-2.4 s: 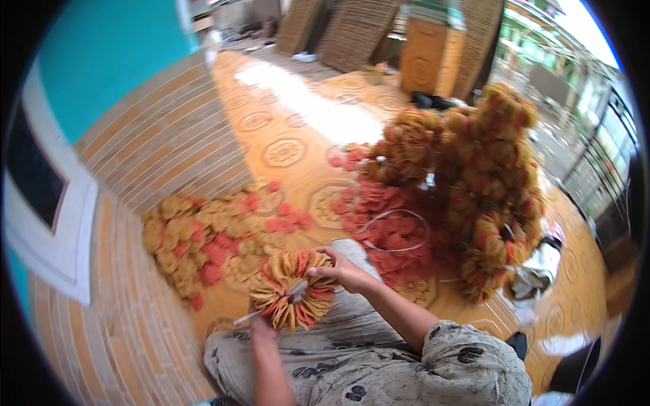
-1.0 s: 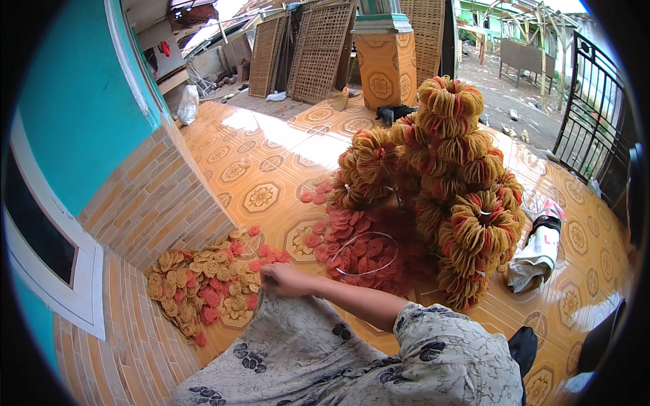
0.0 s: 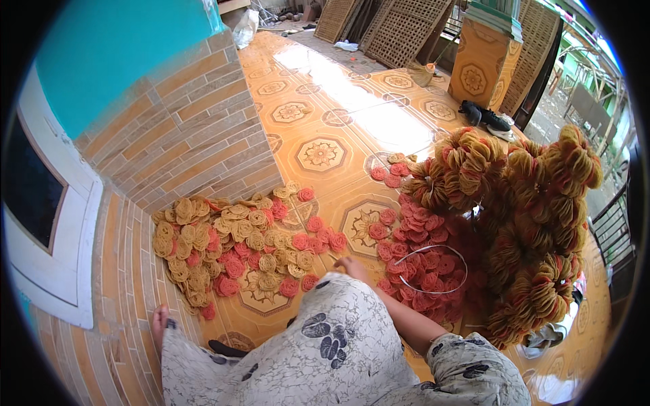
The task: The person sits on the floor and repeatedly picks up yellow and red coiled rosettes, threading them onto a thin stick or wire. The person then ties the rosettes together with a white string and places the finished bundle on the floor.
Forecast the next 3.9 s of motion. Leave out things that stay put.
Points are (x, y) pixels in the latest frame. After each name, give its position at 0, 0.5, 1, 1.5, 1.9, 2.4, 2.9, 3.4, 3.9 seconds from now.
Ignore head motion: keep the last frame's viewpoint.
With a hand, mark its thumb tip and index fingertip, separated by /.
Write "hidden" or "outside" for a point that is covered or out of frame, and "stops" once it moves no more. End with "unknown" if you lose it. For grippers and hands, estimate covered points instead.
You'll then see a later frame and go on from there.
white string: (439, 247) (439, 247) (439, 247) (439, 247) (446, 248) (309, 248) (243, 272) (250, 268) (254, 273)
thin wooden threading stick: hidden hidden hidden hidden hidden hidden (238, 250) (249, 242) (253, 244)
left hand: (163, 311)/(165, 306) (299, 283)/(302, 268) (210, 247)/(208, 230) (141, 296)/(148, 276) (287, 323)/(279, 318) (216, 239)/(219, 229) (227, 243)/(231, 239) (232, 249)/(238, 248) (245, 254)/(247, 255)
right hand: (331, 275)/(336, 269) (359, 262)/(364, 258) (369, 250)/(368, 249) (298, 271)/(312, 266) (412, 256)/(412, 254) (295, 200)/(296, 202) (233, 252)/(235, 256) (247, 237)/(245, 239) (245, 243)/(248, 246)

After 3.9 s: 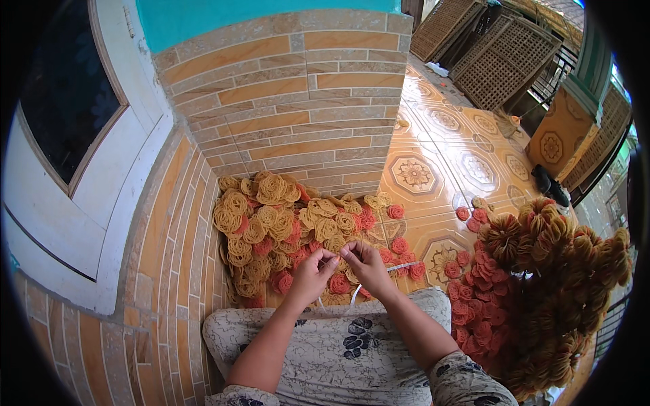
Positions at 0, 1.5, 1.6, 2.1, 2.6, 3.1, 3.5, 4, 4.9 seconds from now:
white string: (357, 290) (354, 289) (354, 289) (354, 290) (371, 294) (268, 302) (276, 287) (296, 290) (265, 305)
thin wooden threading stick: (351, 254) (358, 250) (360, 251) (353, 251) (354, 248) (213, 235) (278, 242) (292, 216) (348, 253)
left hand: (337, 261)/(335, 261) (324, 250)/(329, 250) (323, 250)/(329, 249) (322, 249)/(328, 248) (342, 263)/(334, 250) (213, 230)/(225, 232) (272, 237)/(284, 239) (298, 239)/(306, 237) (343, 265)/(342, 265)
right hand: (344, 250)/(343, 254) (347, 250)/(347, 247) (346, 250)/(346, 248) (342, 254)/(341, 253) (347, 254)/(347, 253) (349, 245)/(351, 241) (331, 281)/(326, 267) (322, 291)/(320, 274) (372, 230)/(371, 232)

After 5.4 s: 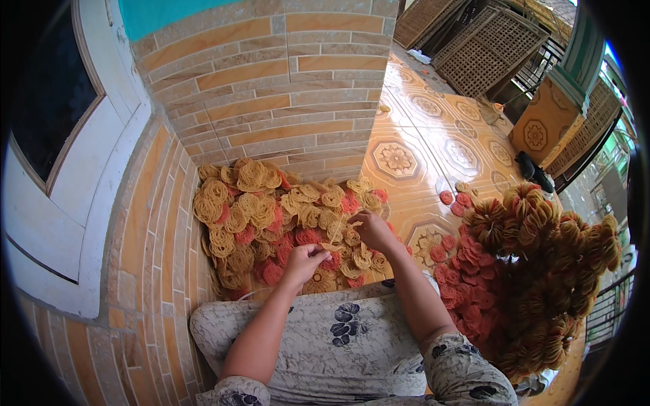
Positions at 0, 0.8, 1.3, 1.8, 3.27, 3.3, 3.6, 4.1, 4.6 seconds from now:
thin wooden threading stick: (334, 241) (334, 246) (342, 240) (336, 246) (347, 234) (347, 234) (342, 234) (344, 237) (345, 243)
right hand: (354, 231)/(352, 221) (350, 233)/(349, 230) (362, 223)/(363, 218) (354, 234)/(355, 230) (362, 216)/(366, 213) (362, 217)/(365, 213) (363, 214)/(359, 216) (359, 221)/(355, 222) (377, 259)/(381, 247)

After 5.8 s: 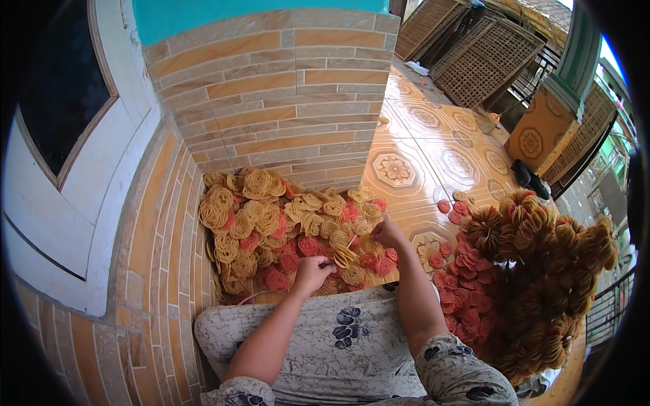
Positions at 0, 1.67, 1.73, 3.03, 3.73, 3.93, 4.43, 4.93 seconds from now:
thin wooden threading stick: (350, 245) (336, 246) (337, 248) (308, 244) (319, 241) (314, 248) (326, 244) (325, 242)
stack of yellow coiled rosettes: (343, 257) (334, 272) (334, 274) (319, 288) stops
stack of red and yellow coiled rosettes: hidden hidden hidden hidden (324, 226) (309, 244) (321, 252) (319, 251)
left hand: (335, 267)/(332, 264) (331, 258)/(329, 248) (335, 263)/(334, 254) (306, 259)/(307, 262) (314, 256)/(316, 259) (310, 255)/(311, 258) (316, 260)/(318, 262) (316, 260)/(317, 261)
right hand: (371, 238)/(373, 234) (340, 245)/(346, 238) (340, 243)/(347, 236) (315, 244)/(319, 238) (331, 228)/(335, 226) (328, 241)/(327, 236) (341, 236)/(344, 232) (340, 242)/(346, 234)

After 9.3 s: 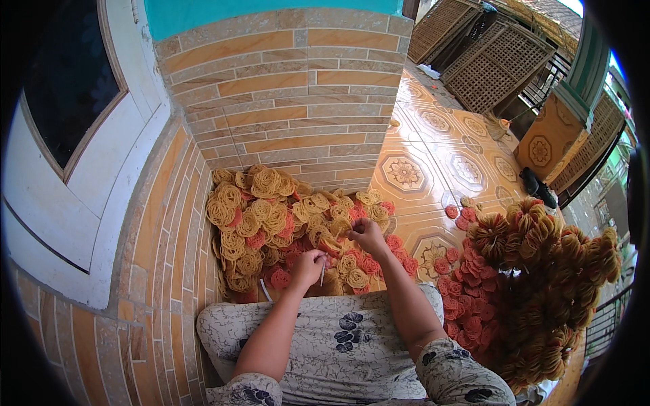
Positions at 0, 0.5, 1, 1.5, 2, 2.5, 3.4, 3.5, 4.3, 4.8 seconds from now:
thin wooden threading stick: (334, 244) (335, 243) (336, 244) (329, 238) (327, 243) (325, 244) (323, 252) (341, 245) stops
stack of red and yellow coiled rosettes: (329, 248) (330, 246) (331, 248) (329, 260) (327, 265) (327, 274) (328, 275) (335, 280) (332, 271) (332, 272)
yellow coiled rosette: hidden hidden hidden hidden hidden hidden hidden hidden (348, 248) (348, 230)
left hand: (326, 256)/(326, 256) (326, 256)/(326, 256) (327, 257)/(327, 257) (325, 245)/(320, 238) (325, 251)/(323, 250) (332, 254)/(320, 248) (333, 259)/(330, 258) stops
right hand: (348, 232)/(352, 228) (349, 231)/(353, 226) (351, 242)/(353, 237) (335, 241)/(338, 234) (323, 235)/(333, 228) (329, 235)/(340, 236) (334, 238)/(345, 243) (347, 227)/(359, 235) (354, 247)/(354, 243) (359, 240)/(361, 236)

